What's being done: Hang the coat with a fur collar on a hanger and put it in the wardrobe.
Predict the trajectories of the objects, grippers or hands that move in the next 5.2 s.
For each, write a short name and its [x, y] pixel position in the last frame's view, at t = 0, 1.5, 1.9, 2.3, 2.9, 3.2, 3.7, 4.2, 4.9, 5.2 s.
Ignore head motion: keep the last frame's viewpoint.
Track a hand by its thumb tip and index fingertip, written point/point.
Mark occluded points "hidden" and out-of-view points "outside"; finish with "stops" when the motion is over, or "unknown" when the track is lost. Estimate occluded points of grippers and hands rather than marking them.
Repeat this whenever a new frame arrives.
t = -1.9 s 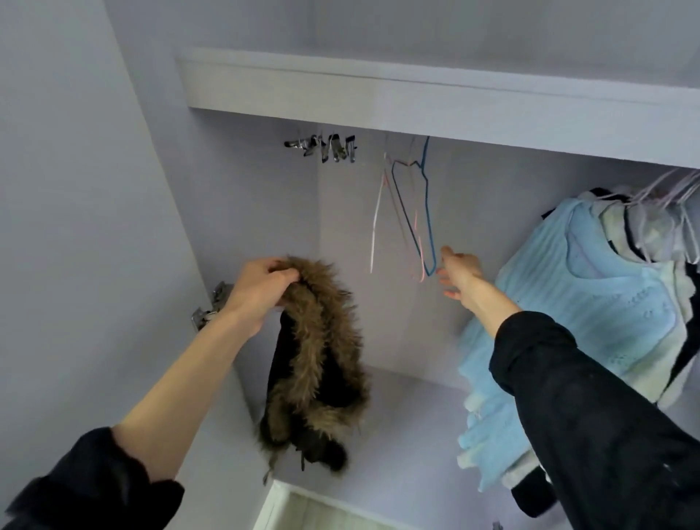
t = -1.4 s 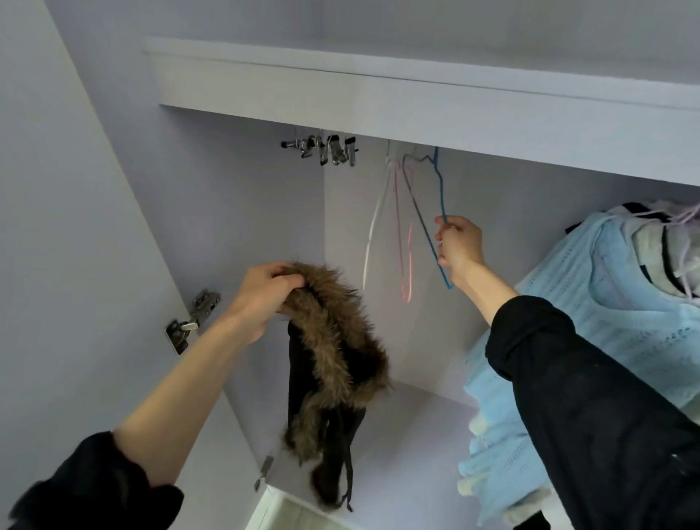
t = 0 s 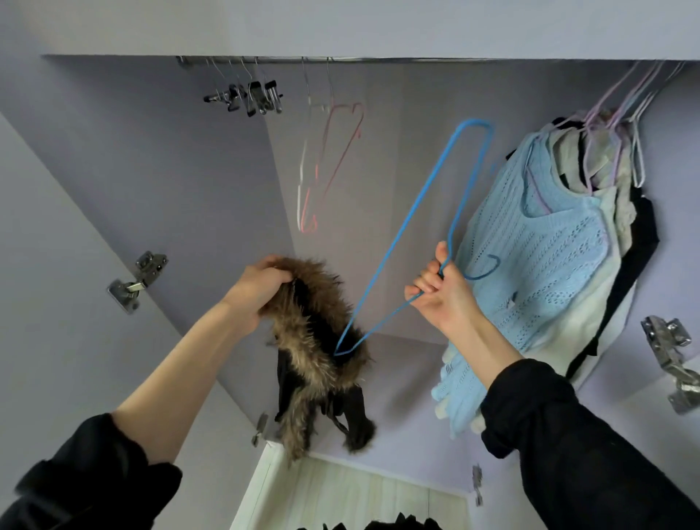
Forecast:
black coat with fur collar: [315, 355] [337, 339] [332, 358] [290, 351] [317, 346] [324, 328] [351, 321] [359, 348] [434, 374] [473, 345]
blue hanger: [429, 246] [346, 274] [343, 286] [298, 269] [294, 255] [280, 242] [311, 252] [358, 255] [448, 298] [488, 245]
left hand: [286, 279]/[297, 267] [228, 263]/[241, 255] [285, 284]/[285, 278] [219, 276]/[224, 268] [223, 271]/[232, 259] [215, 261]/[216, 250] [245, 278]/[237, 275] [278, 272]/[281, 269] [353, 289]/[359, 266] [394, 188]/[423, 146]
right hand: [435, 246]/[437, 268] [338, 247]/[357, 280] [323, 242]/[341, 280] [366, 308]/[363, 277] [341, 252]/[336, 242] [391, 222]/[370, 208] [425, 237]/[418, 233] [428, 260]/[415, 231] [457, 298]/[443, 294] [486, 251]/[469, 236]

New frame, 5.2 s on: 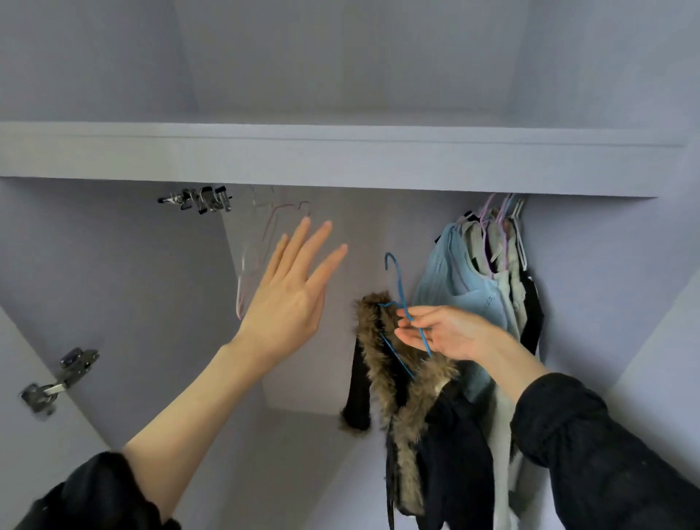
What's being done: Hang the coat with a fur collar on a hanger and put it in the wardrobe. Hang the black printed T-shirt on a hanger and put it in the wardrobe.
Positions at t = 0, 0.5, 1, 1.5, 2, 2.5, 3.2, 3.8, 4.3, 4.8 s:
black coat with fur collar: [427, 421] [424, 349] [435, 327] [439, 332] [428, 374] [428, 374] hidden hidden hidden hidden
blue hanger: [405, 326] [453, 243] [465, 224] [483, 215] [482, 227] hidden hidden hidden hidden hidden
left hand: [316, 281]/[337, 247] [321, 237]/[351, 168] [323, 238]/[353, 170] [320, 240]/[353, 170] [298, 312]/[313, 259] outside unknown
right hand: [409, 329]/[395, 317] [445, 247]/[441, 235] [461, 214]/[455, 211] [474, 231]/[469, 233] [399, 286]/[410, 253] outside unknown

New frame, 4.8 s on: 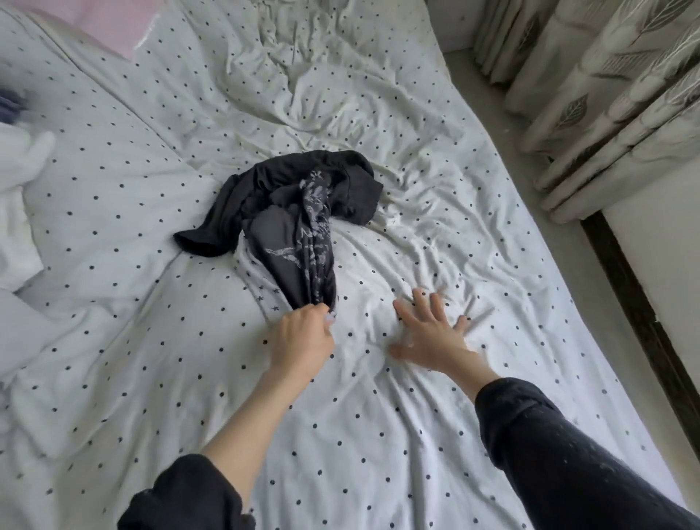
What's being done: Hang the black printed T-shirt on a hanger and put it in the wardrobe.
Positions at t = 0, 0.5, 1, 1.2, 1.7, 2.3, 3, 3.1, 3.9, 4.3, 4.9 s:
black printed T-shirt: [295, 240] [374, 362] [421, 395] [421, 403] [420, 391] [449, 417] [473, 438] [486, 448] hidden hidden hidden
left hand: [325, 310]/[323, 315] [423, 505]/[385, 501] [380, 443]/[373, 449] [409, 452]/[398, 461] [396, 371]/[408, 337] [418, 367]/[428, 359] [465, 334]/[474, 306] [509, 337]/[517, 309] unknown
right hand: [386, 349]/[393, 297] [398, 414]/[396, 417] [488, 495]/[489, 497] [483, 394]/[488, 392] [415, 311]/[426, 321] [527, 369]/[553, 346] [612, 437]/[613, 437] [674, 468]/[664, 460] unknown

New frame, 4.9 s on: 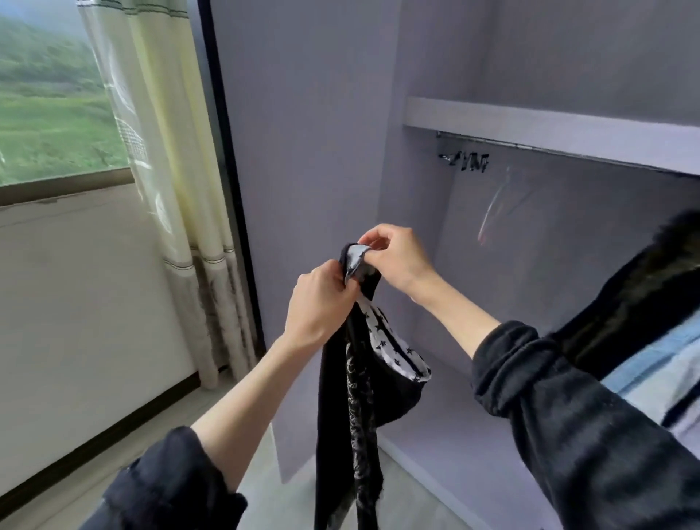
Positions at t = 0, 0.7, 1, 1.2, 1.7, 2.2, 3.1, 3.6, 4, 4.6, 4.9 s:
black printed T-shirt: [361, 377] [369, 377] [374, 371] [390, 372] [375, 365] [417, 351] [424, 370] [429, 360] [450, 307] [408, 256] [425, 269]
pink hanger: [501, 213] [501, 213] [501, 213] [501, 213] [501, 213] [501, 213] [501, 213] [501, 213] [501, 213] [513, 200] [534, 204]
left hand: [354, 272]/[344, 287] [307, 304]/[322, 295] [286, 310]/[298, 311] [296, 292]/[304, 285] [362, 298]/[361, 284] [359, 213]/[356, 218] [357, 266]/[351, 274] [399, 271]/[398, 275] [437, 240]/[430, 246] [421, 226]/[420, 227] [430, 232]/[432, 231]
right hand: [361, 252]/[356, 247] [459, 267]/[429, 250] [494, 247]/[474, 252] [479, 257]/[474, 261] [450, 240]/[442, 241] [493, 281]/[482, 276] [537, 273]/[523, 270] [520, 292]/[514, 284] [495, 236]/[494, 240] [506, 216]/[498, 207] [535, 203]/[530, 207]

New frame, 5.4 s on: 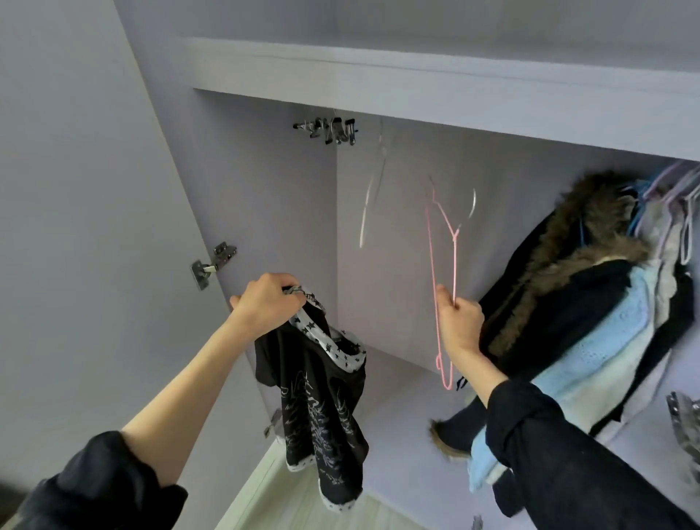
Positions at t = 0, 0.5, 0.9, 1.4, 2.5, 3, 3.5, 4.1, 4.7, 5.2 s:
black printed T-shirt: [317, 388] [303, 400] [289, 396] [295, 402] [300, 366] [331, 397] [329, 374] [360, 381] [494, 445] [522, 335]
pink hanger: [444, 279] [423, 338] [423, 280] [349, 328] [357, 315] [343, 300] [338, 278] [386, 292] [508, 323] [579, 226]
left hand: [299, 288]/[304, 286] [288, 312]/[298, 307] [269, 326]/[293, 327] [262, 297]/[278, 297] [250, 283]/[251, 299] [303, 311]/[305, 315] [268, 284]/[274, 290] [313, 286]/[322, 293] [409, 277]/[433, 265] [434, 194]/[501, 127]
right hand: [439, 289]/[442, 321] [464, 334]/[451, 350] [454, 295]/[455, 333] [386, 318]/[406, 349] [381, 297]/[400, 326] [348, 270]/[359, 305] [423, 302]/[418, 298] [447, 310]/[439, 296] [526, 343]/[510, 336] [566, 254]/[554, 233]

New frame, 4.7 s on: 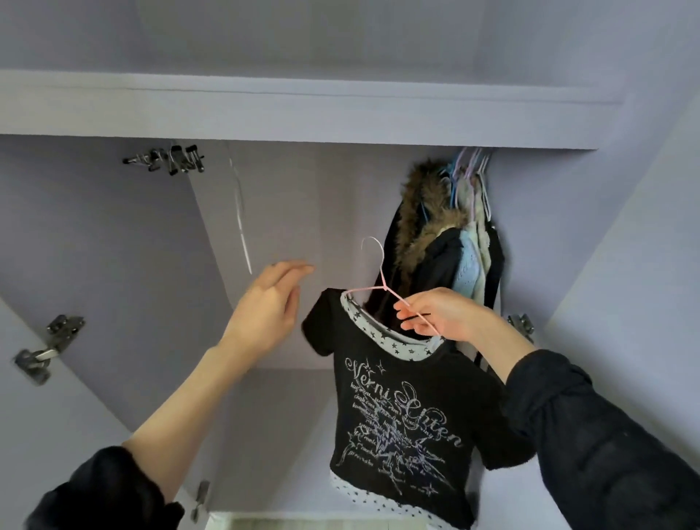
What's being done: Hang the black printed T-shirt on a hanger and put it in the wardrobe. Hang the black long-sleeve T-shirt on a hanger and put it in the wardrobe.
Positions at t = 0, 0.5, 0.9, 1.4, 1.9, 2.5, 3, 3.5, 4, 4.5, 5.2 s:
black printed T-shirt: [405, 410] [400, 307] [398, 268] [416, 272] [414, 278] outside hidden hidden hidden hidden hidden
pink hanger: [385, 301] [413, 207] [424, 189] [448, 194] [437, 178] hidden hidden hidden hidden hidden hidden
left hand: [290, 287]/[309, 269] [290, 203]/[327, 134] [283, 203]/[328, 136] [287, 205]/[332, 133] [284, 242]/[305, 174] unknown
right hand: [405, 312]/[392, 311] [412, 230]/[400, 215] [419, 180]/[412, 171] [446, 188]/[439, 188] [426, 220]/[422, 204] outside unknown

